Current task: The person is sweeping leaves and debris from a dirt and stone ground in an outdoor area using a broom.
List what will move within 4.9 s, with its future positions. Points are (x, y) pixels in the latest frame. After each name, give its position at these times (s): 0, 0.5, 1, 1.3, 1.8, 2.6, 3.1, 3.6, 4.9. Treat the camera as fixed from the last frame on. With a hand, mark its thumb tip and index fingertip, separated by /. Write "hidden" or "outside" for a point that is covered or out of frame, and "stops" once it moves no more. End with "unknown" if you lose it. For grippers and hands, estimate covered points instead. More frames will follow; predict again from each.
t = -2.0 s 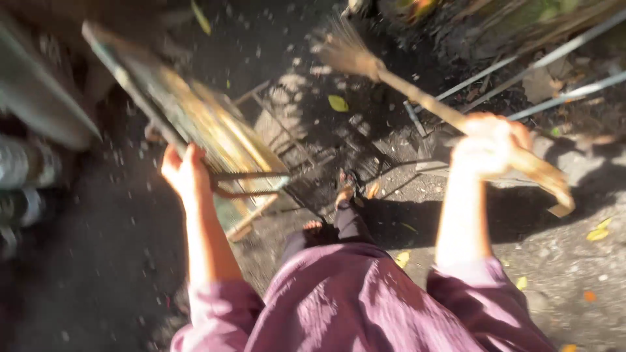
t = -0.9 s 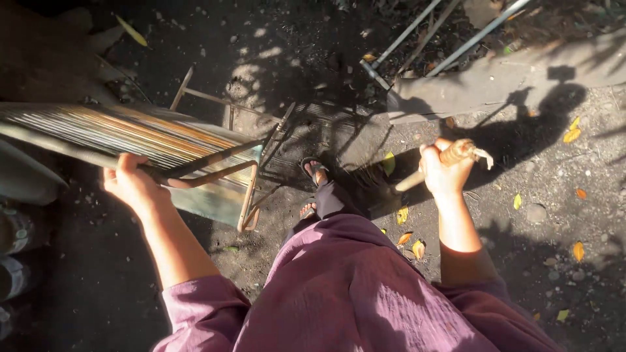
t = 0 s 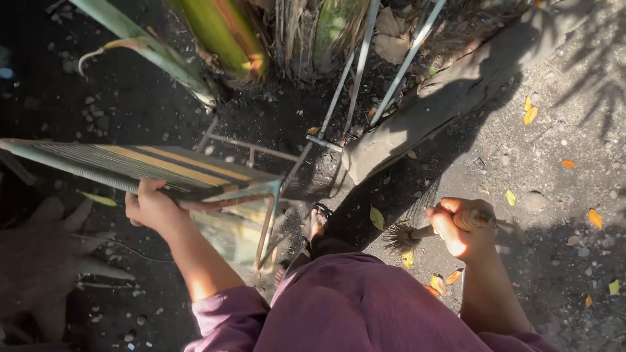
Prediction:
stick broom with wooden handle: (421, 234) (391, 236) (302, 246) (274, 286) (168, 321) outside outside (15, 290) outside
green striped metal-frame chair: (201, 196) (215, 124) (203, 134) (195, 132) (252, 103) stops
left hand: (158, 181)/(153, 184) (221, 49)/(201, 63) (259, 58)/(257, 61) (282, 93)/(264, 79) (213, 333)/(223, 288) outside outside (52, 226)/(63, 230) outside
right hand: (432, 207)/(439, 226) (388, 221)/(401, 236) (294, 243)/(315, 256) (273, 273)/(294, 289) outside outside outside outside outside

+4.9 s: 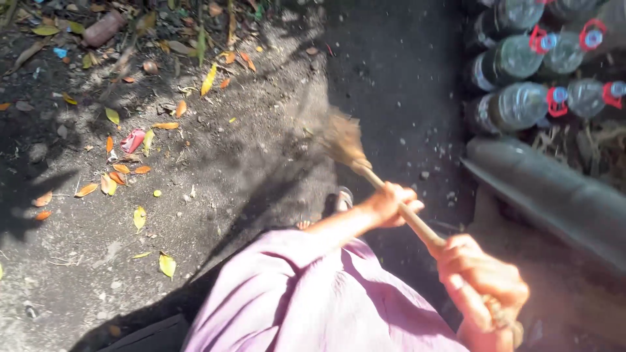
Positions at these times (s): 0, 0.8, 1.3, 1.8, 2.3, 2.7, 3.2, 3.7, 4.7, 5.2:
stick broom with wooden handle: (373, 178) (270, 150) (132, 151) (88, 296) outside outside outside outside outside (74, 103)
left hand: (413, 206)/(400, 205) (316, 127)/(311, 127) (182, 119)/(185, 125) (149, 230)/(146, 234) (41, 165)/(45, 172) (78, 146)/(66, 148) outside outside outside/(25, 2) (123, 163)/(128, 161)
right hand: (456, 269)/(460, 277) (364, 61)/(378, 61) (174, 182)/(174, 164) (12, 269)/(29, 241) outside outside outside outside outside (18, 159)/(32, 161)

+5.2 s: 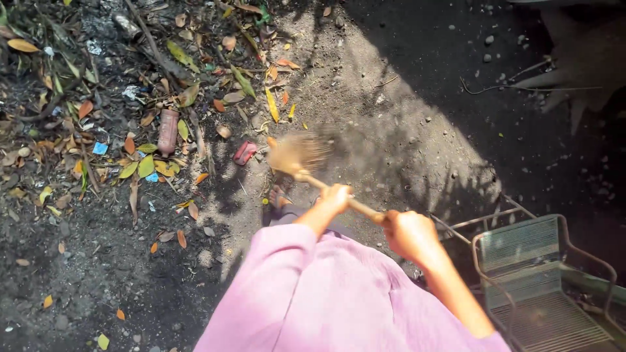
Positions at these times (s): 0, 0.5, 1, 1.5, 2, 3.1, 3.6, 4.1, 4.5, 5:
stick broom with wooden handle: (315, 183) (384, 142) (269, 97) (343, 33) outside outside outside outside outside outside
left hand: (356, 201)/(355, 198) (421, 171)/(413, 169) (318, 122)/(316, 126) (380, 75)/(379, 73) (398, 3)/(394, 8) outside outside outside outside outside
right hand: (393, 229)/(395, 225) (494, 211)/(491, 202) (378, 121)/(374, 113) (399, 34)/(407, 47) outside outside outside outside outside outside

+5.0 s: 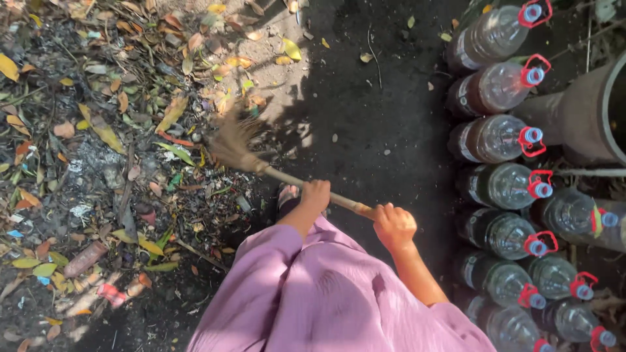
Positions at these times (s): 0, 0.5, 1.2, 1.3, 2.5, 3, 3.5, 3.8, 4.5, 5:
stick broom with wooden handle: (284, 177) (383, 73) (265, 29) (268, 24) outside outside outside outside outside outside
left hand: (331, 193)/(331, 188) (418, 120)/(421, 108) (340, 59)/(337, 56) (340, 48)/(333, 47) outside outside outside outside outside outside
right hand: (384, 207)/(383, 205) (482, 124)/(493, 116) (419, 25)/(415, 19) (416, 12)/(411, 3) outside outside outside outside outside unknown

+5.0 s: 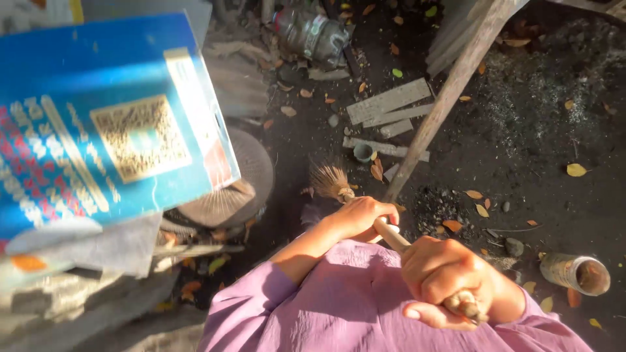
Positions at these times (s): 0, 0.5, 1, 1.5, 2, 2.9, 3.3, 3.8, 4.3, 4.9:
stick broom with wooden handle: (357, 205) outside outside outside outside outside outside outside outside outside
left hand: (390, 227)/(390, 221) (398, 66)/(399, 59) outside outside outside outside outside outside outside outside
right hand: (403, 312)/(451, 299) (350, 9)/(378, 12) outside outside outside outside outside outside outside outside

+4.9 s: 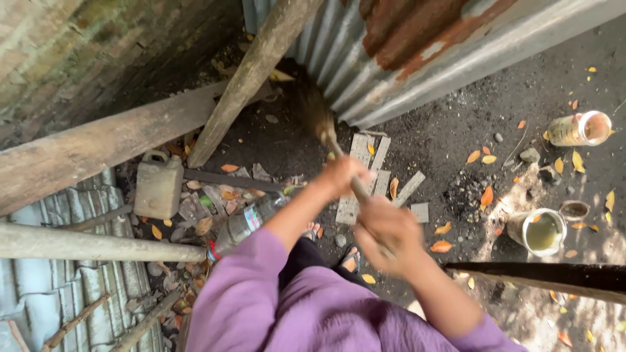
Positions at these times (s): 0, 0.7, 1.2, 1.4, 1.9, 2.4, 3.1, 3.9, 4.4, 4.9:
stick broom with wooden handle: (337, 154) (362, 217) (369, 226) (418, 301) (421, 277) outside outside outside outside (449, 315)
left hand: (371, 173)/(354, 180) (386, 251)/(380, 248) (379, 237)/(374, 236) (405, 325)/(410, 319) (392, 299)/(395, 291) outside outside outside outside (420, 318)/(418, 313)
right hand: (361, 225)/(371, 237) (402, 301)/(422, 316) (400, 331)/(411, 342) outside outside outside outside outside outside outside

